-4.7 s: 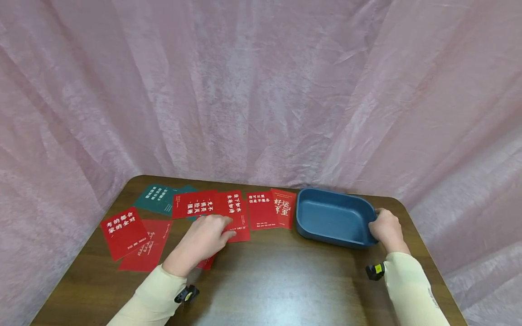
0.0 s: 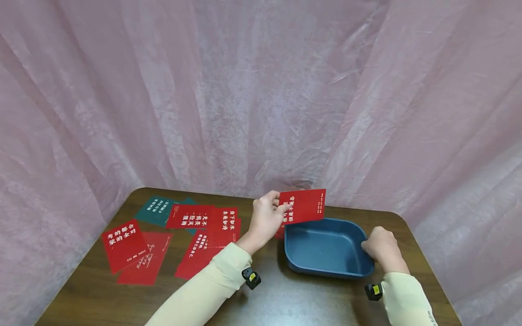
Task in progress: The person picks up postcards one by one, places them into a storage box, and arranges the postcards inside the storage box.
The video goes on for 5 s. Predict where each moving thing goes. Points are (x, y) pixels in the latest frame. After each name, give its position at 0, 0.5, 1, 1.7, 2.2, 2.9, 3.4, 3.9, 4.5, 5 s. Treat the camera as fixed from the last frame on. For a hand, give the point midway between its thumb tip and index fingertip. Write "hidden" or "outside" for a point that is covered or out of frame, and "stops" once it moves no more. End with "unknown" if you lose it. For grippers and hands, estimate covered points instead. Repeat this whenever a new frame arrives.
red postcard with two lines of small white text: hidden (318, 229) (313, 236) (321, 253) (322, 254) (321, 256) (317, 255) stops
red postcard with large calligraphy 好运将至: (280, 231) (280, 231) (280, 231) (280, 231) (280, 231) (280, 231) (280, 231) (281, 220) (269, 222) (267, 222)

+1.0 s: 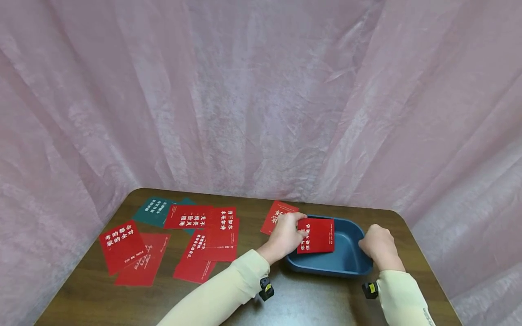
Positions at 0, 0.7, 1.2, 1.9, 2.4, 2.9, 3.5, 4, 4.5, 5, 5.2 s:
red postcard with two lines of small white text: (311, 235) (319, 252) (320, 253) (319, 255) (315, 254) stops
red postcard with large calligraphy 好运将至: (277, 217) (277, 217) (277, 217) (277, 217) (277, 217) (278, 219) (266, 222) (264, 222) (260, 227) stops
left hand: (305, 224) (303, 239) (303, 243) (304, 244) (284, 200) (283, 215) (273, 215) (265, 209) (260, 213) stops

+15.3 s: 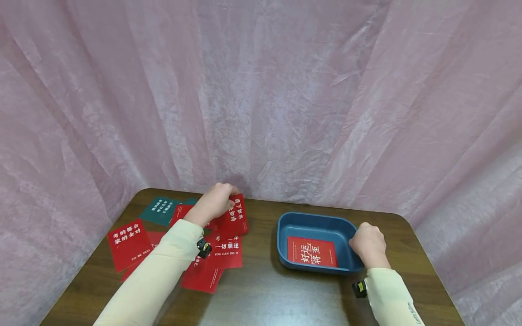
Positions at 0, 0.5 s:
red postcard reading 当下如水 未来如诗: (230, 216) (244, 201)

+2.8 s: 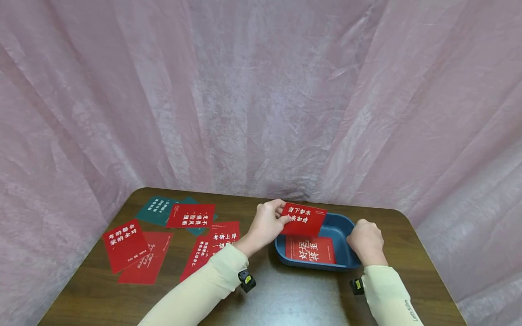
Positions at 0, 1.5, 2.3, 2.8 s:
red postcard reading 当下如水 未来如诗: (302, 220) (311, 248) stops
left hand: (288, 212) (296, 239) stops

